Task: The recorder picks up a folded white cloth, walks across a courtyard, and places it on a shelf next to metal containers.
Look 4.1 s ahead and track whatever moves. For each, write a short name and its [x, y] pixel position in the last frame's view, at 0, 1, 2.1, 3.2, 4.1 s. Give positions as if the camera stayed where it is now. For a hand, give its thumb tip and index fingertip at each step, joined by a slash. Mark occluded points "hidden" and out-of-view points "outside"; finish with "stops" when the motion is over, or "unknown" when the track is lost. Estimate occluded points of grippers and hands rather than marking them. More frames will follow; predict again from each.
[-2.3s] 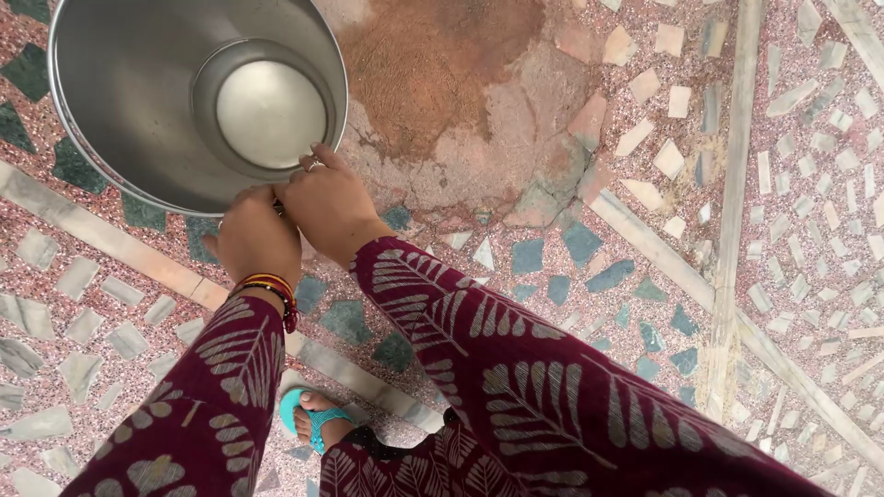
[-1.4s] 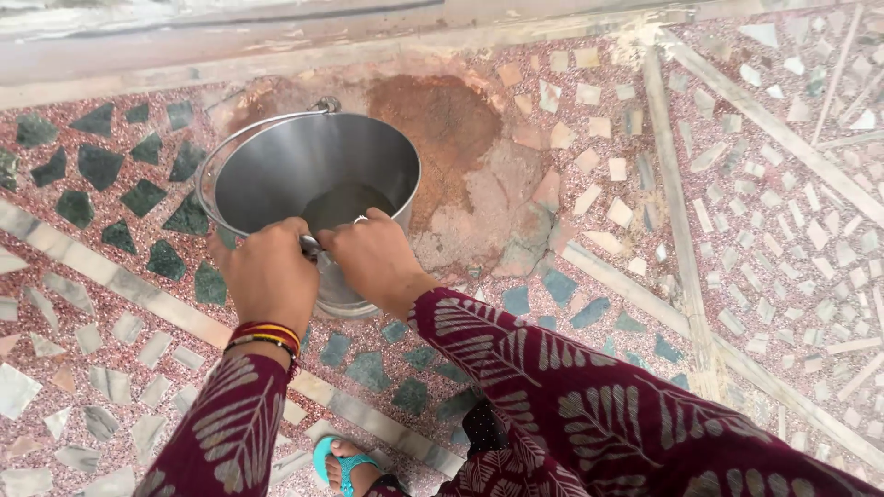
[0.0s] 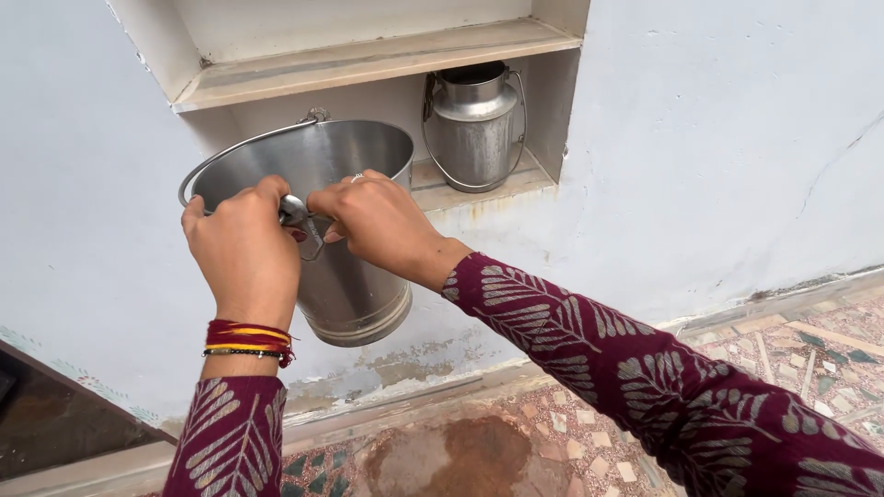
steel bucket: [320, 221] [261, 241] [273, 184] [276, 156] [273, 139]
left hand: [278, 220]/[284, 196] [216, 223]/[221, 199] [232, 186]/[243, 174] [302, 191]/[257, 145] [326, 143]/[301, 96]
right hand: [330, 232]/[316, 213] [270, 241]/[263, 215] [284, 204]/[279, 190] [308, 179]/[301, 174] [335, 152]/[328, 127]

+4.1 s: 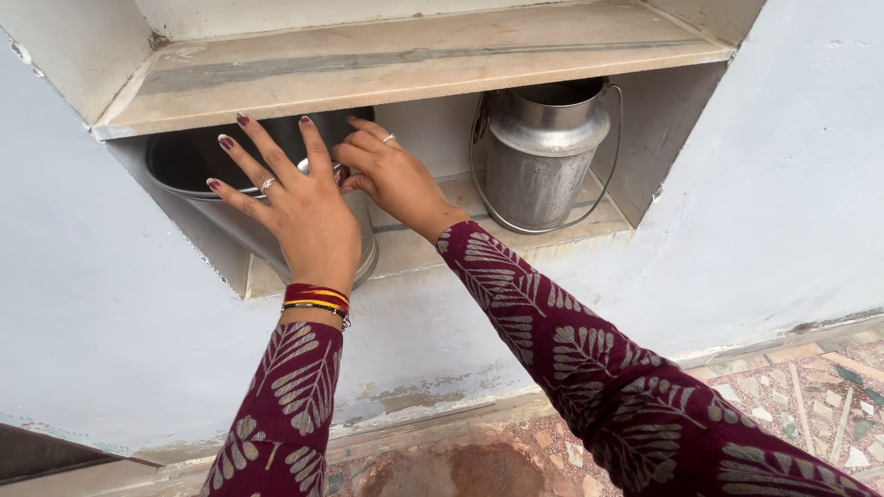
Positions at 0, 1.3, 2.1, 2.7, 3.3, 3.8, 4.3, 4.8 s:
steel bucket: [262, 193] [262, 177] [217, 213] stops
steel milk can: [541, 155] [541, 155] [541, 155] [488, 146] [486, 139] [495, 137] [650, 259] [650, 259]
left hand: [332, 178]/[302, 121] [323, 144]/[268, 98] [380, 178]/[363, 119] [428, 241]/[410, 175] [442, 248]/[419, 181] [449, 252]/[425, 181] [461, 258]/[440, 188] [405, 283]/[376, 220]
right hand: [343, 189]/[336, 158] [327, 177]/[311, 119] [377, 189]/[370, 130] [429, 199]/[422, 178] [435, 186]/[420, 169] [470, 175]/[451, 173] [462, 207]/[452, 190] [412, 271]/[400, 243]

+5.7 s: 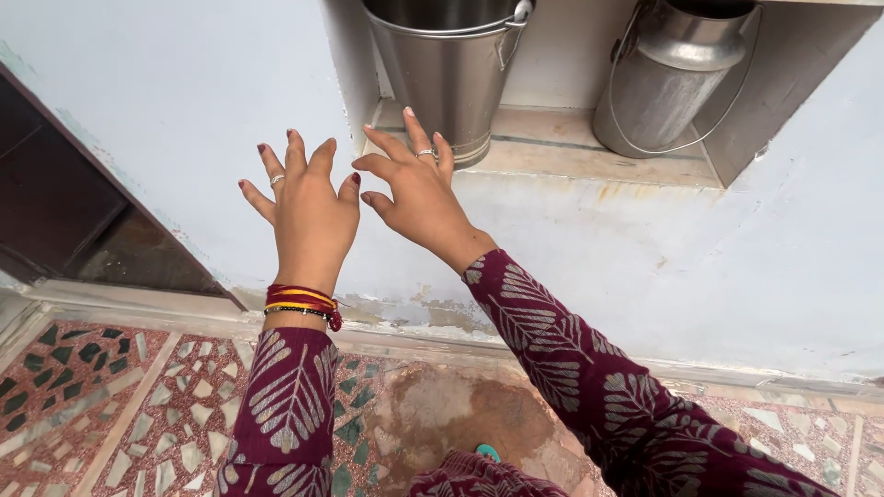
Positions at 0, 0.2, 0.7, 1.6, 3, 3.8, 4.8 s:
left hand: [352, 183]/[331, 144] [315, 192]/[297, 164] [232, 248]/[209, 226] outside outside outside [284, 3]/outside
right hand: [369, 202]/[356, 173] [336, 215]/[321, 186] [259, 257]/[236, 229] outside outside outside outside

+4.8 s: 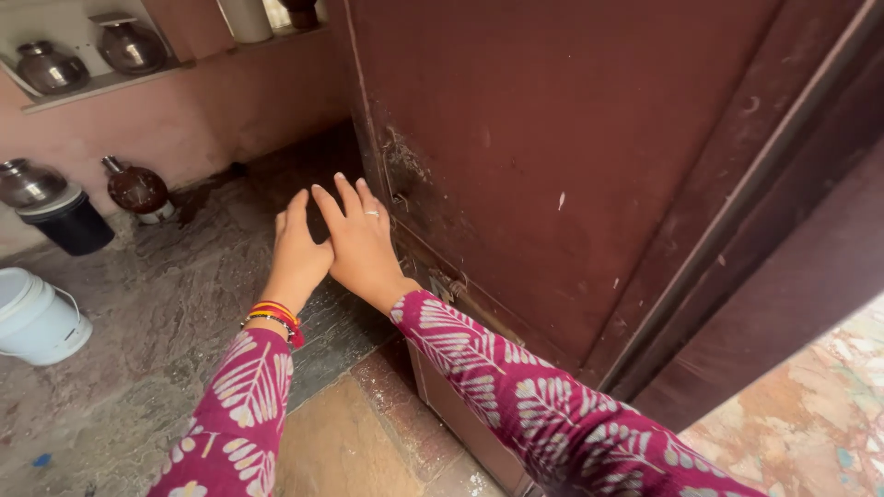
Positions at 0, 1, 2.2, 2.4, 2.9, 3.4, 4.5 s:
maroon door leaf with bolt: [552, 193] [520, 182] [389, 262] stops
left hand: [339, 233]/[304, 189] [345, 177]/[360, 181] [146, 309]/[79, 261] [38, 345]/outside outside outside [20, 414]/outside
right hand: [329, 243]/[316, 185] [358, 231]/[351, 179] [165, 335]/[138, 271] [51, 393]/outside outside outside outside

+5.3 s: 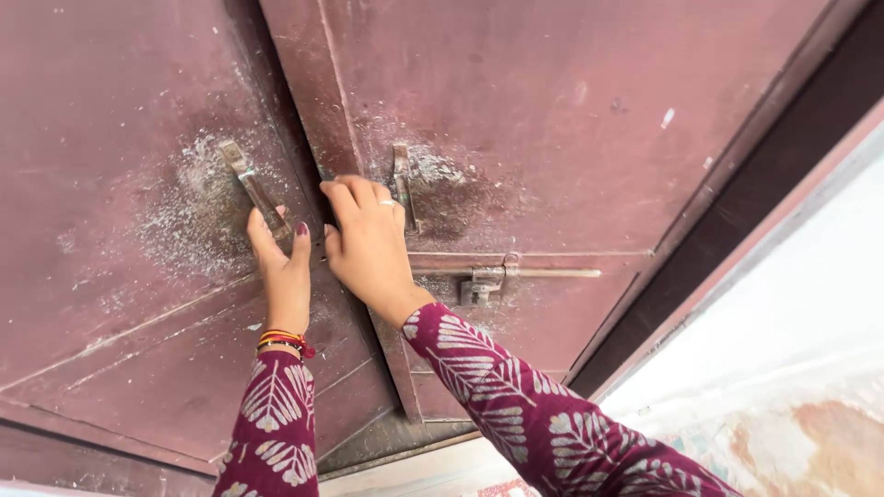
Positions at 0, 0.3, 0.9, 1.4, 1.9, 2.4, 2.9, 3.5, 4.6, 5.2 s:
maroon door leaf with bolt: [532, 179] [528, 181] [465, 212] [459, 245] stops
maroon door leaf with handle only: [145, 221] [148, 224] [131, 256] [169, 309] [179, 317] [193, 301] [160, 308] [174, 315] [182, 336] [182, 336]
metal sliding door bolt: [495, 273] [495, 273] [495, 273] [495, 273] [495, 273] [458, 297] [452, 293] [386, 317] [385, 319] [312, 315]
left hand: [304, 231]/[264, 202] [317, 245]/[269, 207] [301, 250]/[257, 217] [295, 264]/[261, 247] [308, 273]/[285, 251] [309, 274]/[291, 249] [301, 280]/[282, 251] [294, 287]/[285, 254] [297, 348]/[260, 296] [350, 366]/[340, 320]
right hand: [331, 232]/[325, 185] [359, 223]/[364, 170] [336, 240]/[353, 194] [357, 320]/[373, 274] [396, 312]/[454, 295] [428, 311]/[459, 291] [438, 314]/[477, 288] [384, 351]/[417, 324] [354, 379]/[401, 339] [368, 375]/[385, 322]

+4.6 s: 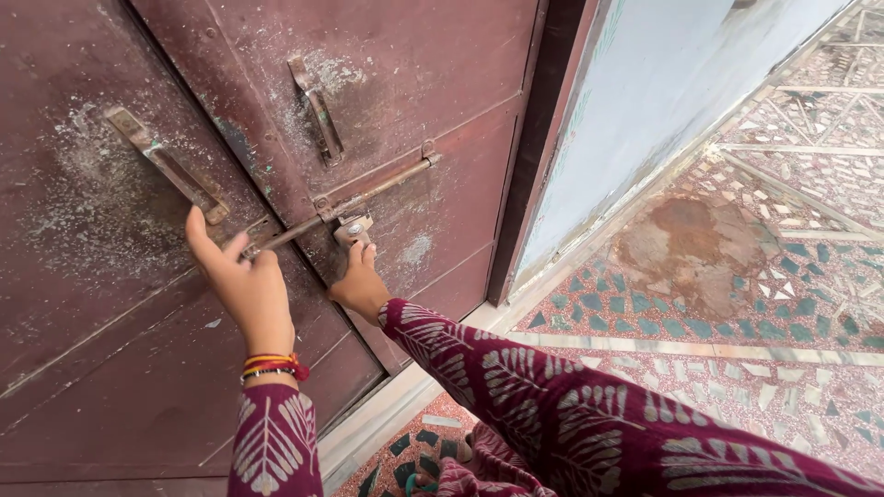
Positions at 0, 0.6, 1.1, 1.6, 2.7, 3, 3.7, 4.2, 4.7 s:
metal sliding door bolt: [345, 208] [274, 204] hidden hidden hidden hidden hidden hidden hidden
left hand: [268, 254]/[198, 208] [336, 247]/[307, 203] [536, 183]/[521, 135] [819, 129]/[842, 87] unknown
right hand: [331, 292]/[363, 239] [356, 255]/[354, 197] [524, 192]/[543, 124] [783, 143]/[850, 72] unknown

